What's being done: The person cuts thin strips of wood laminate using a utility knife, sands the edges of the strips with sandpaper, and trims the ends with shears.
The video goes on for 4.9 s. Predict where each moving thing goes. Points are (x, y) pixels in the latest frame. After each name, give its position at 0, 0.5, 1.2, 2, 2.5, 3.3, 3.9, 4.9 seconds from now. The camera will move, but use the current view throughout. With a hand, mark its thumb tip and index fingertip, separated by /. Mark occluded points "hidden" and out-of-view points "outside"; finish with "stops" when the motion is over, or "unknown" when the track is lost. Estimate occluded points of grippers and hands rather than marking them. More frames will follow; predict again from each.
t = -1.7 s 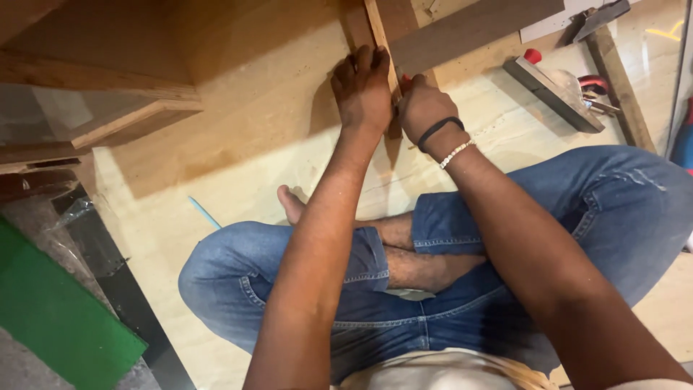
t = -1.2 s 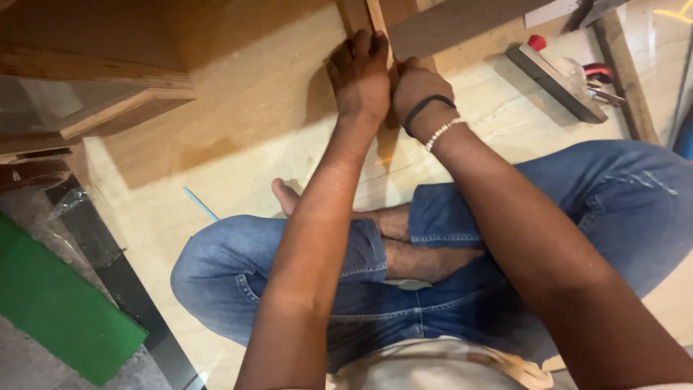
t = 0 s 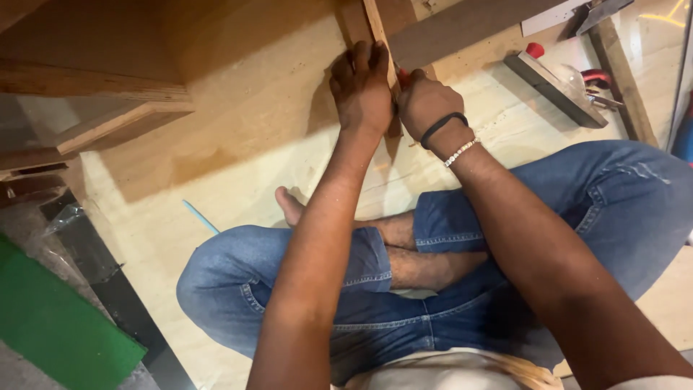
red utility knife: (403, 76) (410, 74) (420, 72) (406, 71) (412, 92) (407, 80) hidden (406, 86)
narrow plywood strip: (380, 41) (379, 42) (385, 39) (390, 51) (384, 43) (384, 43) (376, 22) (378, 38)
left hand: (382, 82)/(379, 44) (398, 80)/(378, 50) (395, 99)/(382, 44) (388, 74)/(383, 40) (390, 79)/(382, 45) (383, 73)/(380, 40) (393, 71)/(379, 40) (386, 82)/(377, 46)
right hand: (404, 83)/(414, 87) (391, 132)/(409, 94) (425, 93)/(421, 73) (401, 100)/(422, 82) (410, 113)/(426, 108) (414, 93)/(403, 61) (399, 103)/(400, 72) (411, 98)/(399, 64)

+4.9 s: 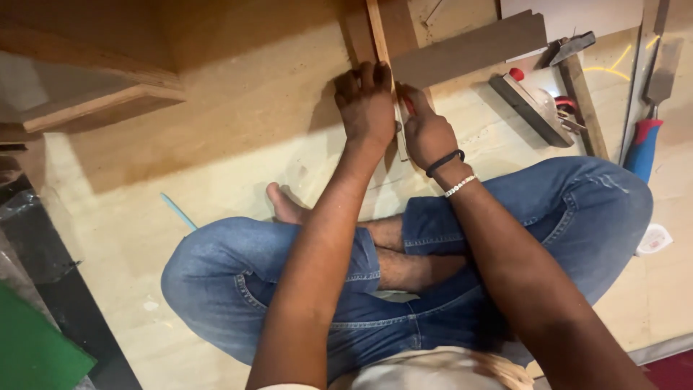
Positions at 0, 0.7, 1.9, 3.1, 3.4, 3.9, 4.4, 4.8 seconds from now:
red utility knife: (408, 104) hidden (422, 99) (446, 86) (444, 86) (417, 98) (429, 91) (450, 80)
narrow plywood strip: (383, 60) (384, 62) (385, 101) (426, 69) (422, 72) (391, 79) (403, 85) (422, 82)
grey laminate strip: (468, 51) (468, 51) (420, 71) (394, 98) (398, 101) (394, 126) stops
left hand: (387, 99)/(382, 66) (390, 98)/(381, 68) (377, 131)/(361, 122) (387, 121)/(372, 138) (394, 130)/(378, 147) (391, 79)/(383, 80) (383, 78)/(371, 65) (395, 108)/(380, 69)
right hand: (413, 115)/(404, 84) (400, 120)/(398, 90) (409, 109)/(412, 101) (421, 96)/(433, 94) (417, 96)/(430, 93) (393, 114)/(407, 102) (411, 102)/(413, 100) (428, 88)/(428, 84)

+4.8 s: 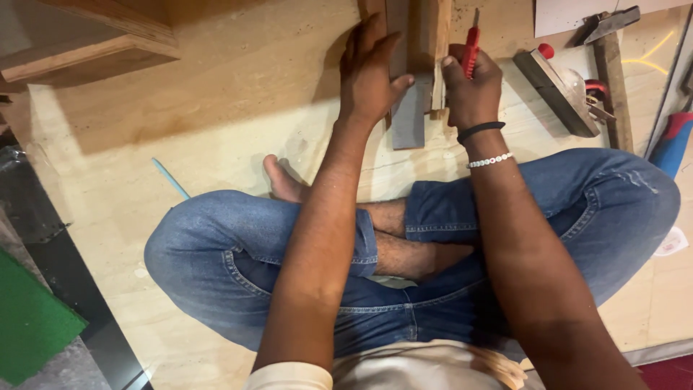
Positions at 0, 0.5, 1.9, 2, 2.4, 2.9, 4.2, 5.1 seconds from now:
red utility knife: (471, 51) (441, 62) (439, 67) stops
narrow plywood strip: (441, 52) (415, 56) (403, 56) (404, 55) (403, 56) (407, 57) (401, 58) (400, 57)
grey laminate strip: (407, 97) (407, 97) (414, 85) (415, 84) (417, 83) (420, 82) (415, 78) (413, 79)
left hand: (409, 80)/(396, 33) (406, 52)/(395, 23) (405, 92)/(401, 30) (408, 92)/(403, 30) (405, 91)/(402, 28) (407, 93)/(402, 30) (404, 86)/(395, 24) (408, 111)/(396, 25)
right hand: (447, 59)/(447, 55) (421, 72)/(423, 71) (427, 86)/(435, 57) (429, 85)/(433, 58) (432, 83)/(434, 58) (435, 77)/(433, 54) (422, 85)/(426, 69) (423, 82)/(428, 66)

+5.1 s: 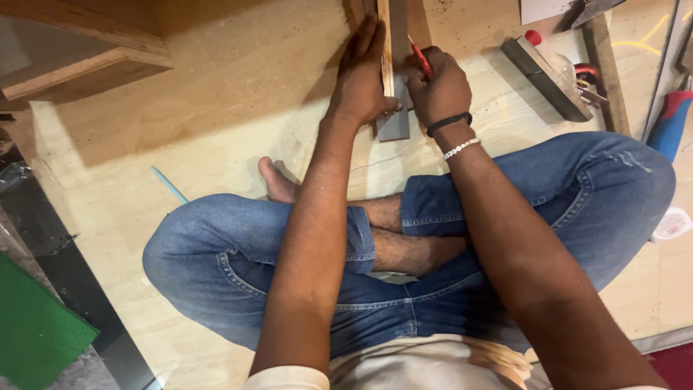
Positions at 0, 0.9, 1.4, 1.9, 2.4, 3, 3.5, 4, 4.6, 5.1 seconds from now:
red utility knife: (421, 61) (419, 61) (419, 61) (396, 80) (400, 79) (402, 77) (405, 76) (408, 75) (408, 76) (414, 74)
grey laminate strip: (400, 74) (399, 73) (400, 72) (403, 54) stops
left hand: (398, 106)/(379, 21) (393, 86)/(375, 20) (391, 87)/(376, 21) (372, 63)/(372, 21) (381, 71)/(372, 17) (380, 71)/(373, 18) (378, 70)/(373, 18) (381, 71)/(372, 15) (386, 79)/(375, 19) (386, 78)/(375, 20)
right hand: (410, 76)/(413, 59) (412, 75)/(416, 61) (413, 75)/(415, 60) (377, 102)/(404, 93) (386, 100)/(404, 89) (388, 99)/(403, 88) (391, 96)/(406, 86) (394, 93)/(409, 83) (394, 94)/(409, 84) (409, 83)/(412, 83)

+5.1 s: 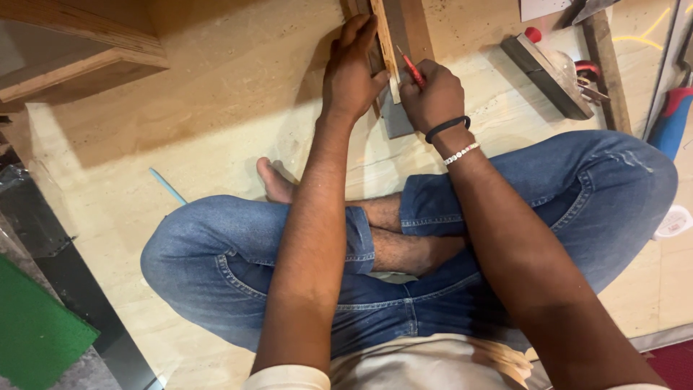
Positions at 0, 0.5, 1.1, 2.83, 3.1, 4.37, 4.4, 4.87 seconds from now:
red utility knife: (413, 71) (411, 70) (408, 76) (408, 76) (409, 77) (452, 63) (452, 63) (455, 46)
left hand: (385, 75)/(373, 16) (385, 69)/(372, 18) outside unknown
right hand: (408, 80)/(411, 80) (399, 80)/(414, 83) (399, 86)/(413, 89) (397, 90)/(412, 89) (398, 91)/(412, 90) (449, 58)/(445, 38) (450, 58)/(445, 38) (446, 57)/(452, 25)

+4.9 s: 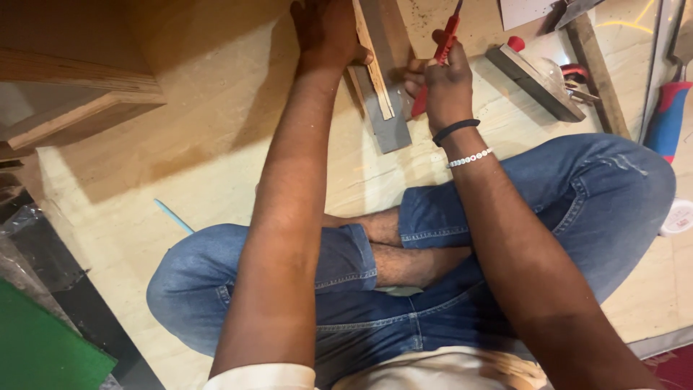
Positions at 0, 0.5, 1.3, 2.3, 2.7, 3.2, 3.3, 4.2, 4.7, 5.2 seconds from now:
red utility knife: (440, 56) (404, 21) outside hidden hidden hidden hidden hidden hidden hidden
narrow plywood strip: (372, 63) (373, 65) (373, 69) (380, 85) (377, 78) (373, 73) (374, 70) (368, 55) (369, 54) (376, 81)
left hand: (365, 58)/outside (354, 37)/outside (366, 59)/outside (356, 26)/outside (362, 48)/outside (363, 62)/(344, 0) (363, 65)/outside (368, 64)/outside (365, 65)/outside (364, 21)/outside
right hand: (431, 67)/(435, 35) (404, 45)/(409, 1) outside outside (394, 91)/(382, 55) (409, 136)/(396, 99) (407, 139)/(395, 101) outside outside (377, 54)/(372, 8)

